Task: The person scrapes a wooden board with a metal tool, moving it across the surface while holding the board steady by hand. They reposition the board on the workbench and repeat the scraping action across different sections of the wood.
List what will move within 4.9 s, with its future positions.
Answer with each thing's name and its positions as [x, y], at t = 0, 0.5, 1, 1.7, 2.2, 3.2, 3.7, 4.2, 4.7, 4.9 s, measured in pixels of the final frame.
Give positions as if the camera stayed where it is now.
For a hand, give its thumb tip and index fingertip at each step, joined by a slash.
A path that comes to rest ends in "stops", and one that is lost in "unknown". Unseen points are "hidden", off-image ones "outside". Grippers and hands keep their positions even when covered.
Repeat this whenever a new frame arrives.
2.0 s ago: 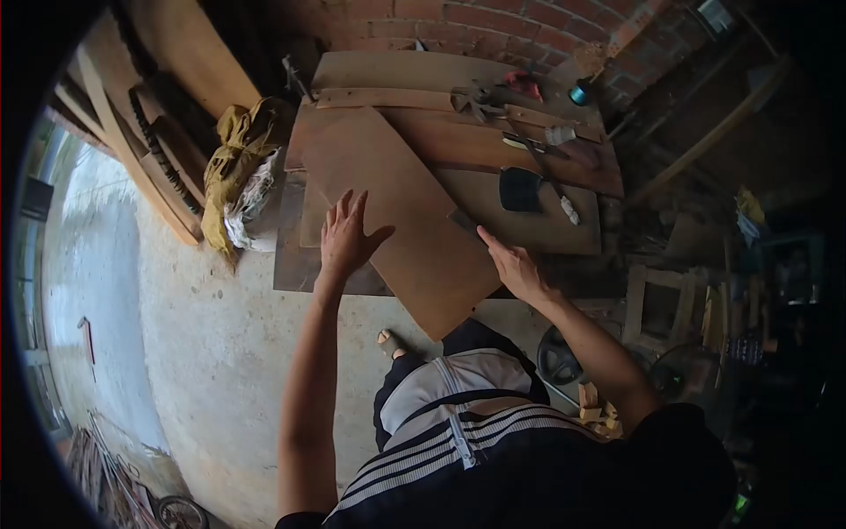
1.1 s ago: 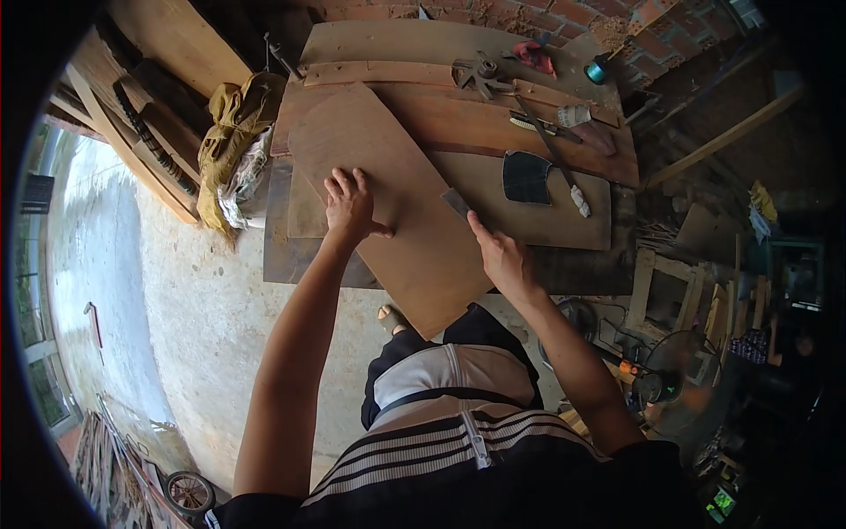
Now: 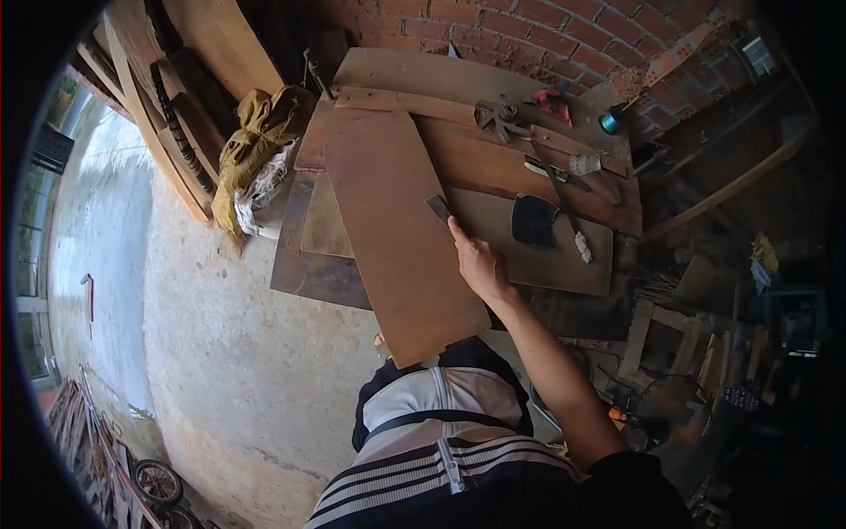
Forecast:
flat metal scraper blade: [446, 214] [444, 220] [434, 188] [415, 161] [405, 131] [411, 137] [406, 125] [407, 122] [406, 128] [406, 133]
left hand: [284, 477]/[263, 467] [389, 223]/[364, 168] [398, 241]/[381, 164] stops
right hand: [462, 249]/[458, 223] [460, 248]/[453, 219] [449, 221]/[443, 191] [431, 190]/[423, 162] [418, 157]/[414, 133] [428, 164]/[421, 141] [421, 150]/[415, 126] [423, 150]/[416, 125] [424, 155]/[416, 130] [421, 161]/[413, 135]

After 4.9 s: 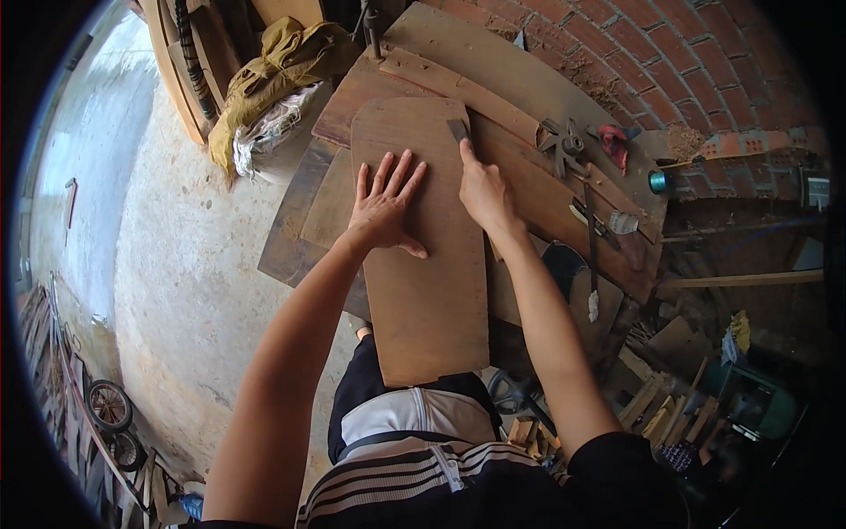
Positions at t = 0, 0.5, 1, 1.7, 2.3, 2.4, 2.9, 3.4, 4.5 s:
flat metal scraper blade: [461, 136] [465, 242] [458, 305] [469, 260] [472, 252] [475, 275] [468, 240] [462, 222] [478, 200]
right hand: [469, 176]/[467, 140] [476, 294]/[474, 252] [468, 355]/[466, 315] [472, 302]/[476, 266] [476, 300]/[482, 261] [480, 317]/[484, 279] [477, 287]/[479, 251] [469, 268]/[471, 230] [491, 248]/[489, 209]

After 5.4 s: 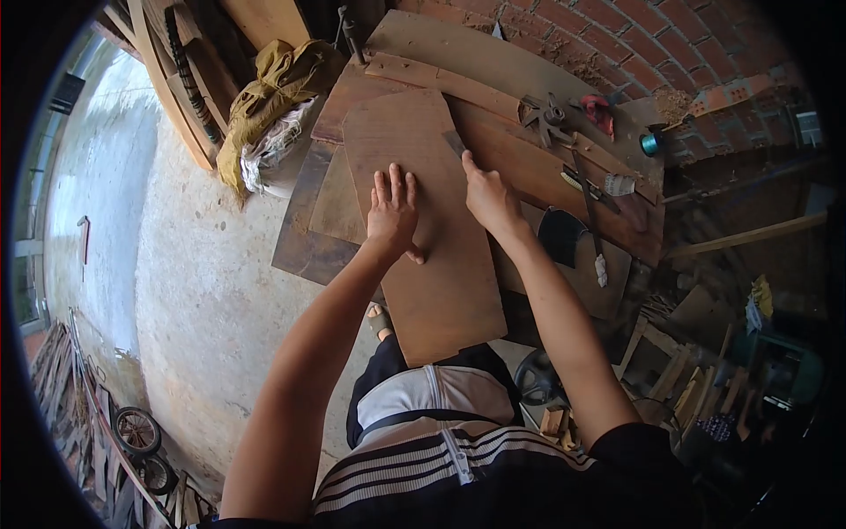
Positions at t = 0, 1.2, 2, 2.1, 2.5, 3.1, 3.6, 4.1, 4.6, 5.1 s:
flat metal scraper blade: [459, 148] [421, 119] [426, 178] [432, 216] [437, 225] [451, 278] [501, 354] [507, 341] [510, 342] [506, 347]
left hand: [413, 263]/[407, 175] [413, 262]/[407, 174] [412, 263]/[407, 173] [415, 261]/[406, 178] [330, 461]/[322, 447] [345, 261]/[335, 256] [412, 290]/[406, 201] stops
right hand: [477, 183]/[470, 154] [432, 144]/[430, 120] [441, 217]/[437, 182] [447, 259]/[443, 222] [447, 265]/[446, 233] [460, 313]/[462, 283] [508, 392]/[511, 364] [521, 383]/[517, 355] [522, 382]/[520, 352] [518, 388]/[517, 359]

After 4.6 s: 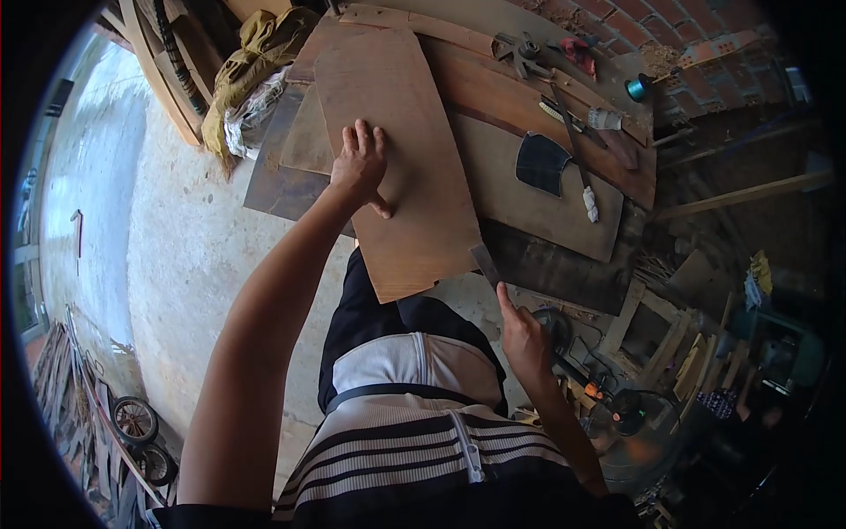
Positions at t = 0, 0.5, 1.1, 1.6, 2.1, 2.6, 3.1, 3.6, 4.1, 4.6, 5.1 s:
wide tapered brown wooden board: [397, 161] [398, 162] [399, 162] [398, 163] [395, 161] [390, 157] [387, 155] [383, 148] [383, 142] stops
flat metal scraper blade: [492, 272] [487, 279] [463, 241] [448, 234] [443, 226] [431, 189] [415, 167] [398, 139] [390, 124] [383, 107] [442, 96]
right hand: [508, 320]/[502, 283] [504, 328]/[500, 292] [489, 291]/[479, 254] [474, 283]/[462, 244] [465, 278]/[455, 237] [446, 235]/[442, 201] [432, 213]/[426, 180] [417, 183]/[410, 149] [406, 163]/[404, 135] [402, 142]/[398, 114] [446, 130]/[462, 105]

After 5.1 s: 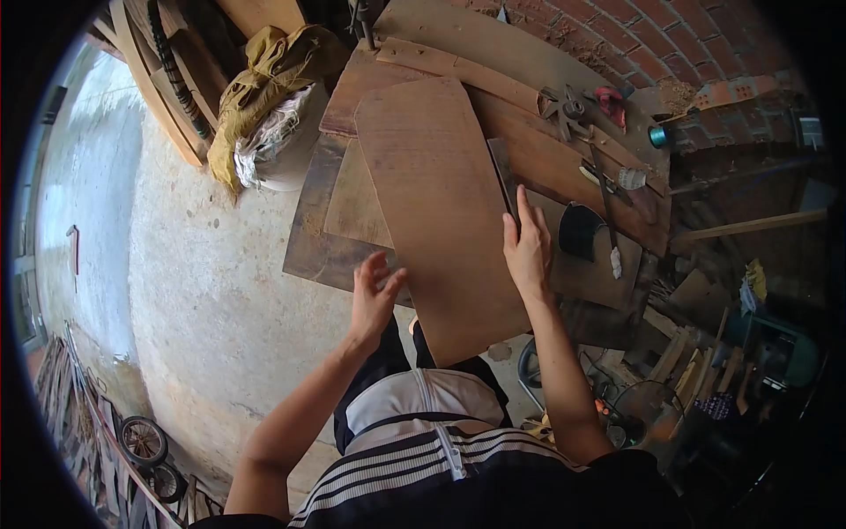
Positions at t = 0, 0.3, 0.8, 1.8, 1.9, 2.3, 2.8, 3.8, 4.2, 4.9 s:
wide tapered brown wooden board: [439, 218] [444, 215] [464, 202] [448, 192] [444, 189] [450, 194] [450, 208] [439, 196] stops
flat metal scraper blade: [505, 177] [507, 188] [521, 214] [496, 232] [490, 228] [439, 174] [426, 144] [428, 151] [417, 147] [422, 185]
left hand: [410, 275]/[385, 251] [469, 305]/[457, 293] [441, 258]/[398, 228] [407, 231]/[344, 179] stops
right hand: [509, 216]/[524, 188] [512, 223]/[527, 199] [531, 249]/[539, 222] [528, 272]/[512, 239] [522, 269]/[506, 234] [480, 212]/[456, 175] [462, 178]/[442, 147] [467, 187]/[444, 152] [458, 185]/[433, 149] [459, 216]/[436, 181]

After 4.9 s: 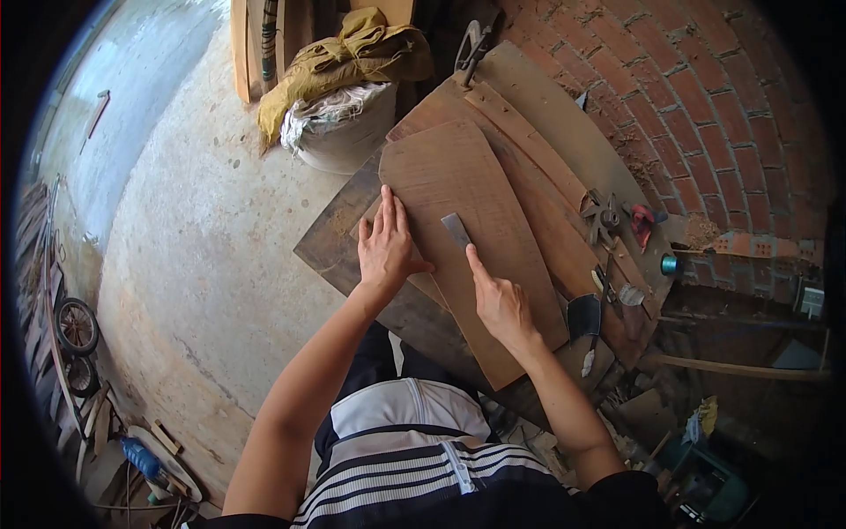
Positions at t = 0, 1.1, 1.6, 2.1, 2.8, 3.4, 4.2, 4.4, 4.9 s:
flat metal scraper blade: [460, 237] [420, 228] [405, 205] [401, 194] [405, 179] [431, 250] [430, 243] [443, 271] [443, 270]
left hand: [426, 272]/[394, 197] [431, 270]/[385, 201] [426, 270]/[386, 202] [421, 269]/[387, 202] [426, 270]/[387, 201] [432, 271]/[388, 201] [410, 278]/[388, 199] [388, 251]/[389, 197] [385, 248]/[392, 197]
right hand: [480, 278]/[473, 239] [442, 277]/[433, 235] [424, 252]/[417, 215] [414, 242]/[411, 202] [418, 227]/[415, 189] [452, 301]/[441, 259] [449, 296]/[440, 254] [465, 322]/[456, 282] [462, 318]/[455, 281]

